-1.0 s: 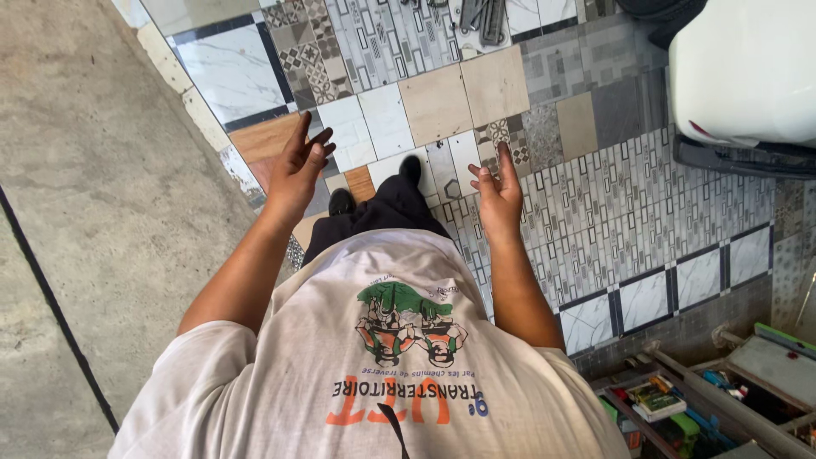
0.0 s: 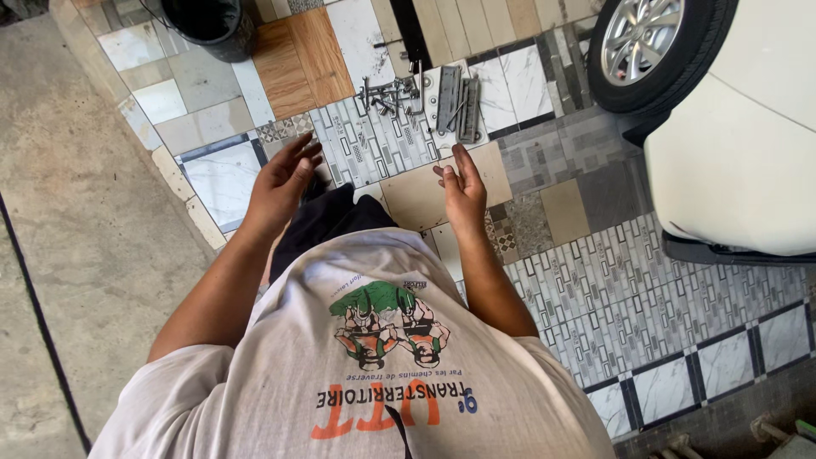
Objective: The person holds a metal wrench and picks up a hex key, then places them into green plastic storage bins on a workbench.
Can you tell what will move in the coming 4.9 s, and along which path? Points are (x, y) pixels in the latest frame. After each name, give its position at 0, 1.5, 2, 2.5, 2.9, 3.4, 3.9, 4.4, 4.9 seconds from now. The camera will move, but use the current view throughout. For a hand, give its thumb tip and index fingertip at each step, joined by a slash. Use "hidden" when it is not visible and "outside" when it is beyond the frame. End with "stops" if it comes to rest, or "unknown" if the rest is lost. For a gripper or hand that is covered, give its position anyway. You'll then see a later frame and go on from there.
metal combination wrench: hidden hidden hidden (366, 102) (369, 53) outside outside (394, 1) (459, 139)
left hand: (309, 160)/(308, 134) (362, 91)/(359, 90) unknown
right hand: (448, 169)/(460, 145) (390, 98)/(395, 95) unknown

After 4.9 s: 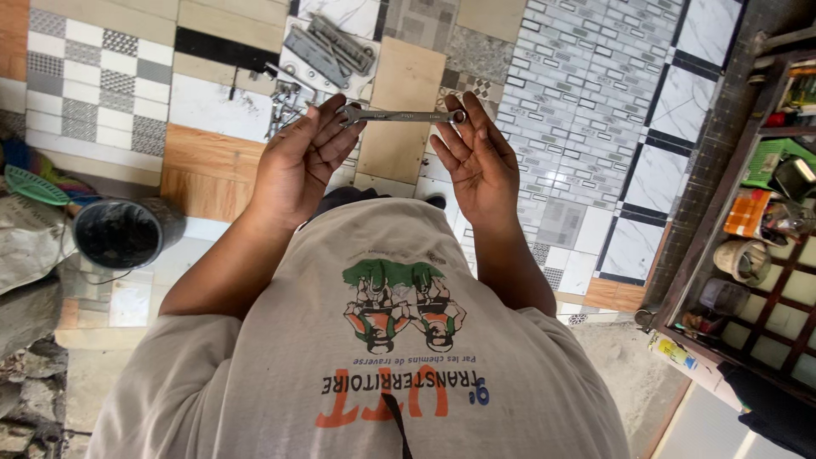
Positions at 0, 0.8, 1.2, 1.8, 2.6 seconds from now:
metal combination wrench: (402, 116) (644, 203) (652, 204) (687, 157) (800, 225)
left hand: (308, 108)/(342, 97) (610, 147)/(611, 160) (638, 147)/(628, 166) (681, 103)/(670, 127) outside/(806, 189)
right hand: (481, 132)/(468, 97) (677, 251)/(676, 227) (680, 255)/(682, 239) (713, 209)/(715, 203) (799, 278)/(794, 263)

